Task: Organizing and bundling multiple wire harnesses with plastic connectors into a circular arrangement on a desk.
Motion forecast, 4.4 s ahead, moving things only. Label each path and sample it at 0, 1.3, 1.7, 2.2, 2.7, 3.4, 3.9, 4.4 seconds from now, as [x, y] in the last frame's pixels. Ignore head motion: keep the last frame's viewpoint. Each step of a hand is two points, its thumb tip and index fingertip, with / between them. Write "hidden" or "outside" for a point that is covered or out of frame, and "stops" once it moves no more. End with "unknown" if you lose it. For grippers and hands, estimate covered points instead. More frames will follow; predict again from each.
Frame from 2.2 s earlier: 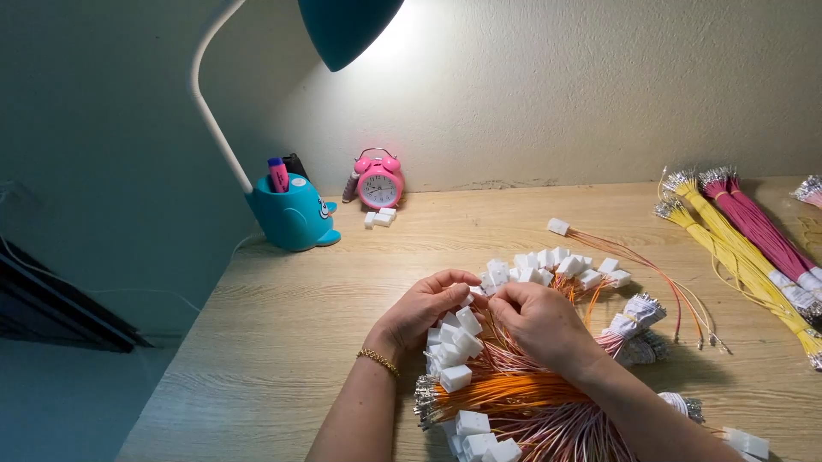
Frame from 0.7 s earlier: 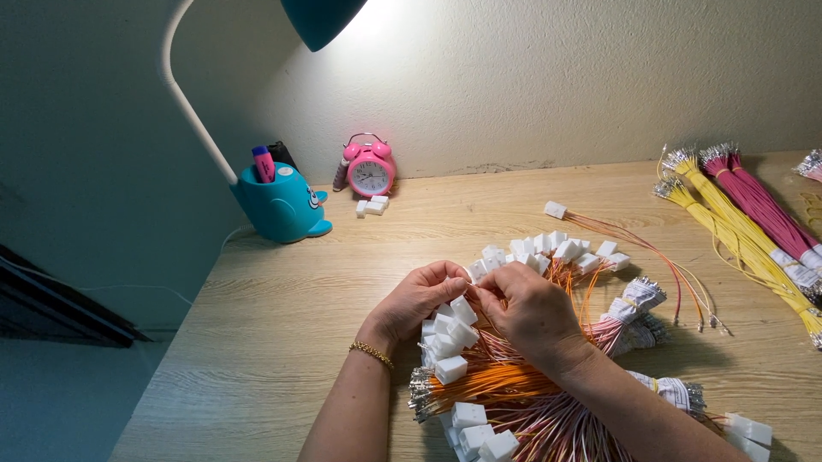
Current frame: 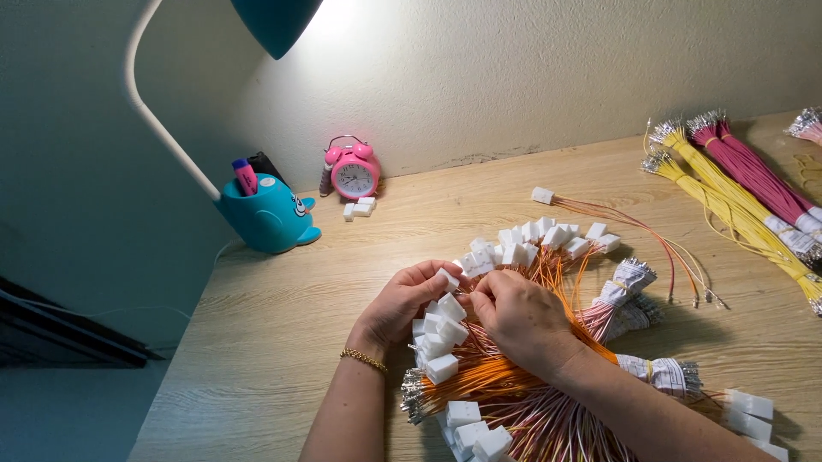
left hand: [447, 279]/[458, 272] [452, 264]/[454, 271] [452, 266]/[452, 274] [454, 269]/[454, 275] [458, 271]/[459, 264] [463, 331]/[472, 261] [457, 323]/[463, 262] [461, 314]/[467, 277]
right hand: [477, 293]/[480, 305] [479, 289]/[484, 298] [473, 288]/[479, 298] [468, 286]/[476, 297] [474, 303]/[467, 306] [460, 335]/[491, 320] [480, 305]/[485, 317] [486, 294]/[484, 305]

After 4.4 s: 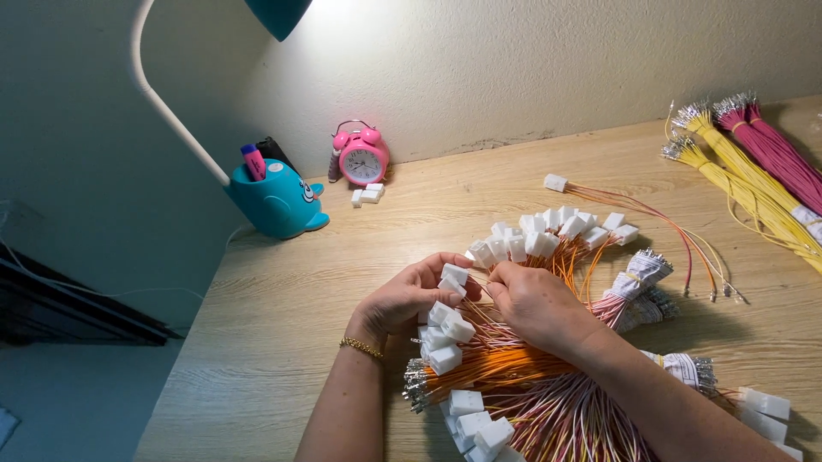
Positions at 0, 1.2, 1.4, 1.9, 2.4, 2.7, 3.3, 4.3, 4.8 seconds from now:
orange wire with metal terminal: hidden hidden hidden hidden [469, 309] [481, 281] [489, 285] [476, 282] [479, 278]
left hand: [465, 302]/[473, 264] [459, 263]/[471, 270] stops
right hand: [492, 282]/[490, 293] [482, 324]/[481, 328] [471, 390]/[474, 387] [444, 376]/[458, 374] [476, 312]/[483, 318] [489, 280]/[486, 285] [501, 284]/[505, 290] [477, 288]/[491, 297] [489, 285]/[494, 297]

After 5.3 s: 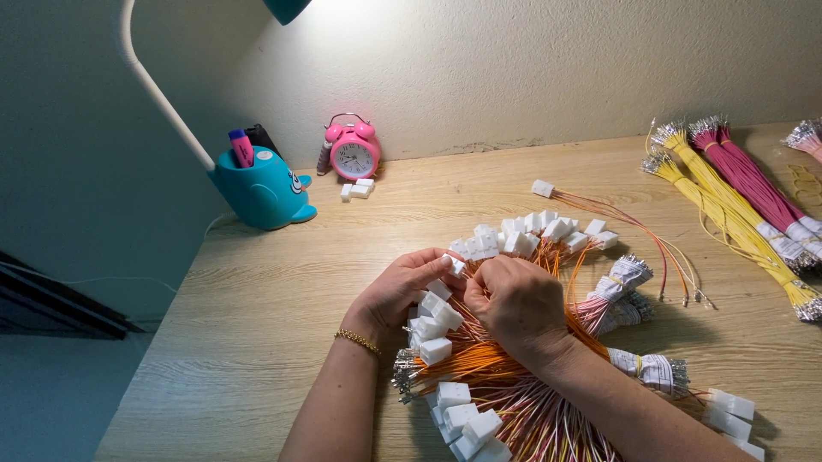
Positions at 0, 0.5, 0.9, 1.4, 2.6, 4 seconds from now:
right hand: [479, 281]/[484, 293] [475, 280]/[474, 289] [465, 278]/[470, 287] [466, 277]/[472, 283] [472, 283]/[468, 298] [461, 351]/[461, 350]

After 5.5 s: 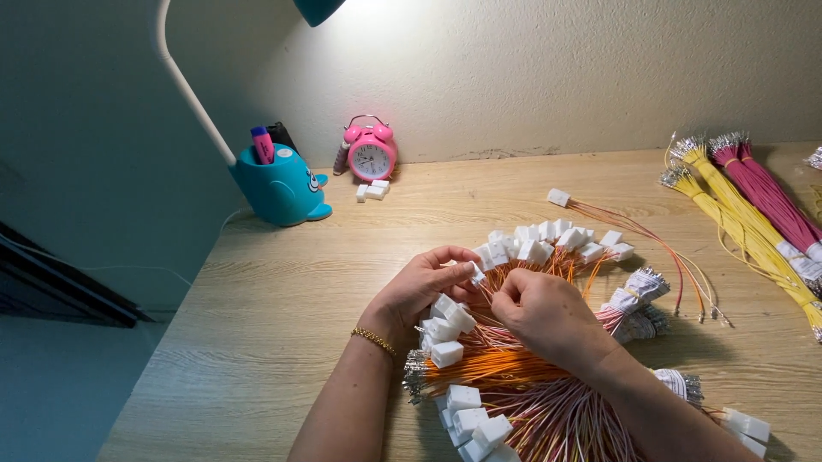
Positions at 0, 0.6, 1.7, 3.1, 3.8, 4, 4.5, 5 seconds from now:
left hand: [472, 269]/[475, 259] [471, 268]/[475, 260] [473, 267]/[472, 262] [474, 269]/[472, 265] [462, 263]/[473, 259] [468, 284]/[481, 262] [463, 307]/[484, 263] [472, 292]/[481, 267]
right hand: [501, 296]/[501, 314] [505, 297]/[512, 313] [491, 291]/[493, 301] [488, 285]/[489, 297] [480, 296]/[473, 300] [483, 299]/[485, 310] [476, 299]/[484, 303] [489, 288]/[499, 302]

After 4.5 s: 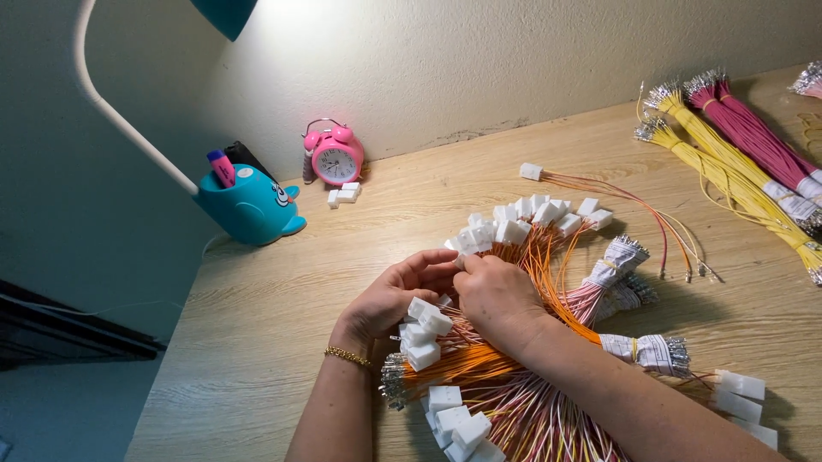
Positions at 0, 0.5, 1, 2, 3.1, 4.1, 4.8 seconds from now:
left hand: [440, 302]/[456, 254] [446, 286]/[453, 258] [445, 265]/[450, 254] stops
right hand: [458, 289]/[466, 292] [464, 279]/[477, 291] [471, 278]/[468, 283] [467, 370]/[475, 366] [434, 349]/[442, 345] [432, 353]/[440, 346] [426, 351]/[430, 353]

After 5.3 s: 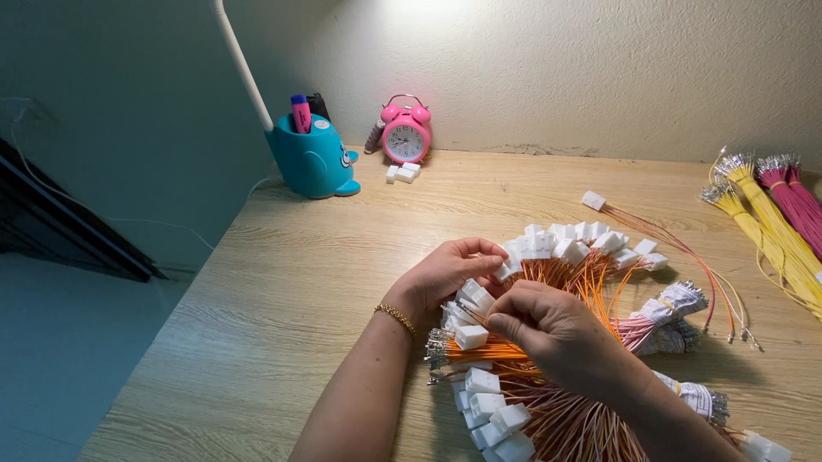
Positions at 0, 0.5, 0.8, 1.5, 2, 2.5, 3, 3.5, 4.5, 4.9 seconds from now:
orange wire with metal terminal: [479, 317] [471, 312] [479, 317] [524, 265] [514, 270] [509, 273] [506, 279] [501, 329] [514, 283] [514, 283]
right hand: [489, 322]/[490, 331] [477, 326]/[475, 324] [480, 329]/[486, 328] [519, 275]/[524, 272] [516, 278]/[519, 277] [508, 278]/[511, 280] [505, 289]/[508, 283] [502, 332]/[493, 327] [525, 284]/[523, 296] [523, 285]/[524, 295]

